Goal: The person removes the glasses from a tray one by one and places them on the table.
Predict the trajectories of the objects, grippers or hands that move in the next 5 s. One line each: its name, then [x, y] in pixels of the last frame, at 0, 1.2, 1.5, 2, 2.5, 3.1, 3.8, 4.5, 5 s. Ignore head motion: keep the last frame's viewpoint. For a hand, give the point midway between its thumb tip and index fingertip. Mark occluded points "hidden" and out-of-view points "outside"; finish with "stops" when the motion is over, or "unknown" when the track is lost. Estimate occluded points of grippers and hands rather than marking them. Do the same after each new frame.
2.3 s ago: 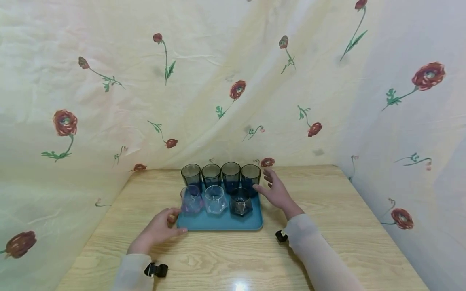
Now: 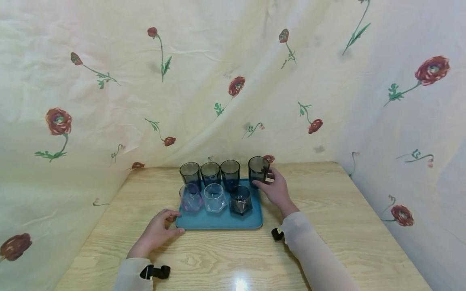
smoky gray glass tumbler: [258, 171] [278, 172] [281, 172] [283, 172] [283, 172] [283, 172] [278, 172] [273, 172] [272, 173]
right hand: [266, 174] [287, 172] [289, 172] [292, 172] [291, 172] [292, 172] [286, 173] [284, 169] [281, 158]

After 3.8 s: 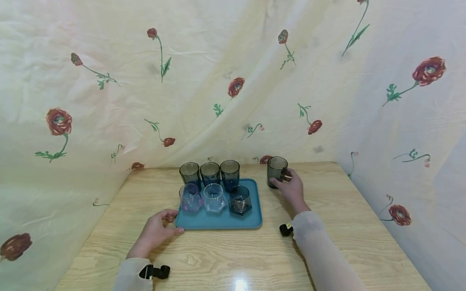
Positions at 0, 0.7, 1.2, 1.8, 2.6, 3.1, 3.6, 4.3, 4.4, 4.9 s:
smoky gray glass tumbler: [230, 175] [230, 175] [230, 175] [230, 175] [230, 175] [230, 175] [234, 173] [245, 166] [247, 167] [262, 166]
right hand: [285, 173] [283, 169] [280, 158] [254, 158] [237, 168] [237, 170] [243, 167] [253, 163] [255, 163] [270, 163]

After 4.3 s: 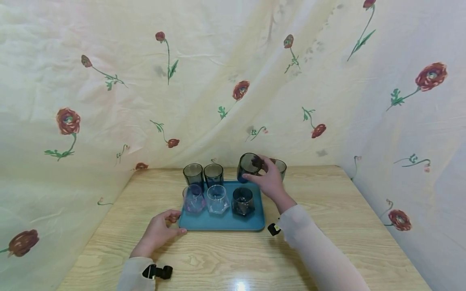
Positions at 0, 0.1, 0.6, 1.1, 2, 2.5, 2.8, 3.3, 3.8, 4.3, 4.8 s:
smoky gray glass tumbler: [248, 168] [250, 169] [265, 168] [286, 160] [309, 159] [304, 169] [300, 174] [297, 177] stops
right hand: [256, 165] [259, 165] [274, 165] [296, 156] [319, 155] [314, 163] [310, 168] [306, 170] stops

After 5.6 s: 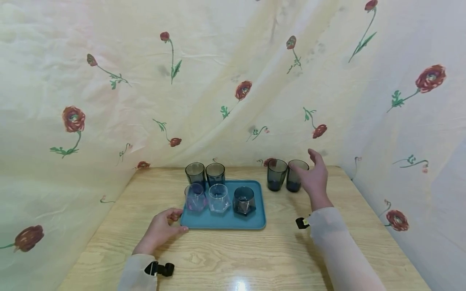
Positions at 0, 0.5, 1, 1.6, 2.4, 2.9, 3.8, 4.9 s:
smoky gray glass tumbler: [216, 176] [216, 176] [216, 176] [216, 176] [216, 176] [215, 176] [223, 168] [251, 162]
right hand: [308, 155] [288, 149] [258, 156] [235, 164] [222, 171] [222, 171] [230, 162] [261, 158]

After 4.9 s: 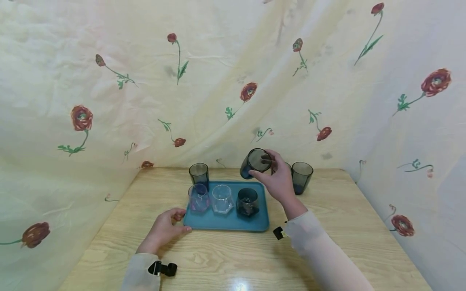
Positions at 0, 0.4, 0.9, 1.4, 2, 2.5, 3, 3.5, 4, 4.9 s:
smoky gray glass tumbler: [255, 163] [270, 165] [286, 163] [308, 158] [329, 156] [335, 158] [333, 166] [326, 176] [323, 181] [321, 179]
right hand: [265, 160] [281, 162] [299, 158] [321, 152] [343, 151] [347, 152] [344, 159] [338, 168] [335, 172] [333, 173]

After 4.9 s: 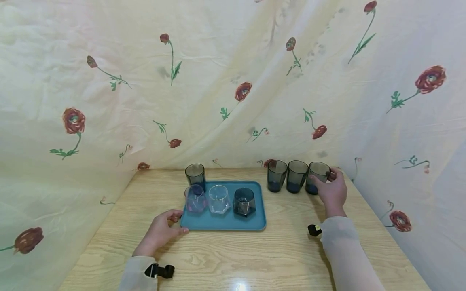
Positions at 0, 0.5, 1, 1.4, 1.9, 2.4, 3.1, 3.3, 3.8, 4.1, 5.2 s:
right hand: [329, 171] [330, 171] [333, 167] [333, 158] [314, 149] [277, 150] [236, 153] [226, 157] [210, 164] [206, 168] [202, 172]

